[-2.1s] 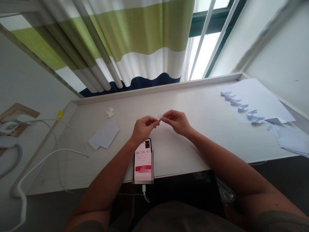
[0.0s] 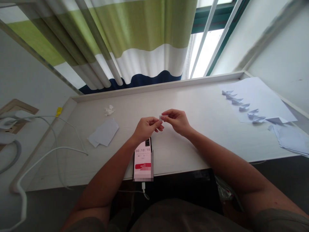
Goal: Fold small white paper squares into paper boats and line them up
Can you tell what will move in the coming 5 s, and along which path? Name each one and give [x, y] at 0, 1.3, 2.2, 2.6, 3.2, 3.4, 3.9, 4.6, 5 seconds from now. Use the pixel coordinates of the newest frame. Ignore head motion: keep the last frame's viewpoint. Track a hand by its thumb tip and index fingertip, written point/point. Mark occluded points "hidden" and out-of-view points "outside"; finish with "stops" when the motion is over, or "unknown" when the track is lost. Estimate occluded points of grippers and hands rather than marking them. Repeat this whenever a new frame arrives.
left hand: [165, 122]/[162, 125] [167, 126]/[163, 128] [164, 121]/[161, 122] [165, 122]/[161, 121] [160, 116]/[157, 116] [161, 116]/[160, 117] [160, 115]/[158, 119] [161, 117]/[158, 119] [162, 118]/[159, 117]
right hand: [160, 117]/[161, 116] [161, 117]/[165, 125] [163, 116]/[162, 123] [161, 116]/[165, 125] [159, 119]/[160, 123] [158, 121]/[161, 128] [156, 124]/[162, 128] [159, 120]/[160, 119] [158, 120]/[163, 120]

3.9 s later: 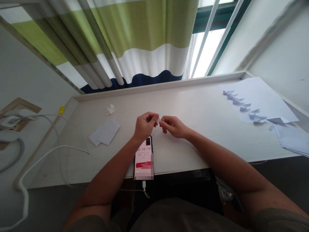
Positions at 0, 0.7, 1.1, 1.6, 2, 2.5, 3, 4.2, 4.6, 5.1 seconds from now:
left hand: [161, 114]/[159, 119] [162, 116]/[159, 118] [163, 118]/[159, 117] [162, 117]/[162, 114] [162, 119]/[164, 115] [161, 119]/[163, 113] [162, 118]/[162, 116] [163, 118]/[162, 115] [163, 116]/[160, 115] [159, 114]/[157, 113]
right hand: [157, 123]/[163, 128] [160, 119]/[161, 118] [159, 119]/[164, 119] [159, 122]/[162, 121] [161, 119]/[163, 118] [162, 116]/[163, 116] [161, 118]/[164, 117] [161, 117]/[163, 118] [164, 115]/[165, 116] [164, 114]/[166, 114]

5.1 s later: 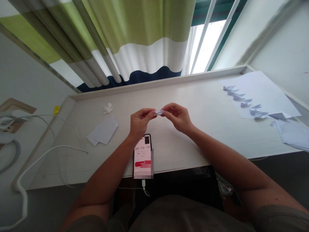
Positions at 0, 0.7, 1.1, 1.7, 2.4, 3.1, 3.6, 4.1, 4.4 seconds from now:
left hand: [157, 111]/[155, 111] [160, 118]/[155, 115] [162, 117]/[155, 116] [161, 116]/[155, 113] [162, 116]/[158, 116] [159, 114]/[157, 113] [163, 121]/[161, 113] [163, 118]/[160, 113] [162, 117]/[160, 117]
right hand: [162, 112]/[164, 112] [162, 115]/[167, 114] [161, 115]/[166, 114] [160, 116]/[166, 112] [159, 117]/[162, 110] [160, 116]/[161, 116] [160, 118]/[164, 115] [158, 119]/[159, 111] [159, 118]/[160, 117]

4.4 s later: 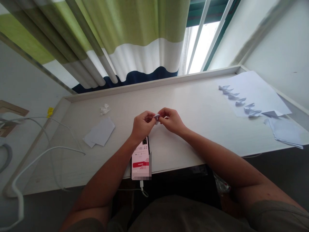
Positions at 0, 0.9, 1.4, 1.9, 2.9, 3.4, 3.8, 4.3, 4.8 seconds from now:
small white paper boat: [157, 118] [154, 118] [155, 113] [156, 114] [203, 109] [248, 111] [252, 117] [260, 121] [276, 92]
left hand: [159, 118]/[157, 117] [155, 119]/[151, 116] [155, 115]/[152, 113] [156, 118]/[154, 117] [204, 118]/[200, 114] [245, 117]/[245, 102] [252, 118]/[242, 116] [255, 121]/[253, 122] [272, 92]/[270, 95]
right hand: [156, 118]/[157, 117] [156, 118]/[156, 117] [157, 116]/[158, 116] [158, 118]/[159, 118] [217, 105]/[207, 105] [275, 107]/[258, 109] [269, 114]/[260, 117] [270, 118]/[266, 121] [279, 89]/[284, 91]

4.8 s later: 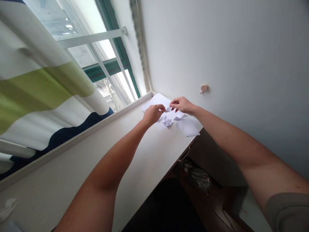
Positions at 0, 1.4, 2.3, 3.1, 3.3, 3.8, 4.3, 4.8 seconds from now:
small white paper boat: [168, 108] [152, 108] stops
small white paper square: hidden hidden outside outside [37, 187] [47, 181] [16, 193] [66, 162]
small white paper square: hidden hidden outside outside [20, 199] [37, 188] [36, 181] [113, 151]
left hand: [164, 111]/[165, 111] [144, 109]/[144, 110] outside outside [25, 199]/[45, 187] [42, 189]/[63, 177] [11, 205]/[33, 194] [66, 171]/[69, 174]
right hand: [166, 107]/[169, 107] [154, 108]/[154, 109] outside outside/[6, 200] [25, 178]/[53, 172] [36, 181]/[65, 168] [47, 166]/[70, 157] [112, 142]/[115, 139]

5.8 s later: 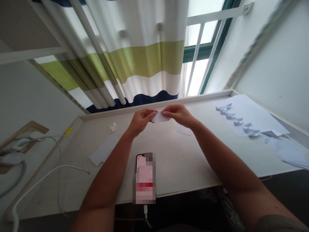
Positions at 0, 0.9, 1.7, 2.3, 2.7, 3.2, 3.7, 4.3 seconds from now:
small white paper square: [161, 117] [158, 116] [160, 126] [160, 129] [162, 134] [161, 132] [157, 131] [161, 133]
left hand: [157, 113]/[157, 113] [157, 115]/[154, 114] [157, 123]/[155, 125] [158, 128]/[157, 130] [159, 130]/[158, 132] [159, 128]/[157, 129] [159, 131]/[156, 135] [159, 132]/[158, 130]
right hand: [162, 113]/[162, 115] [159, 117]/[160, 116] [160, 123]/[163, 126] [161, 127]/[163, 131] [160, 129]/[161, 131] [159, 126]/[163, 132] [160, 129]/[161, 134] [161, 129]/[163, 129]

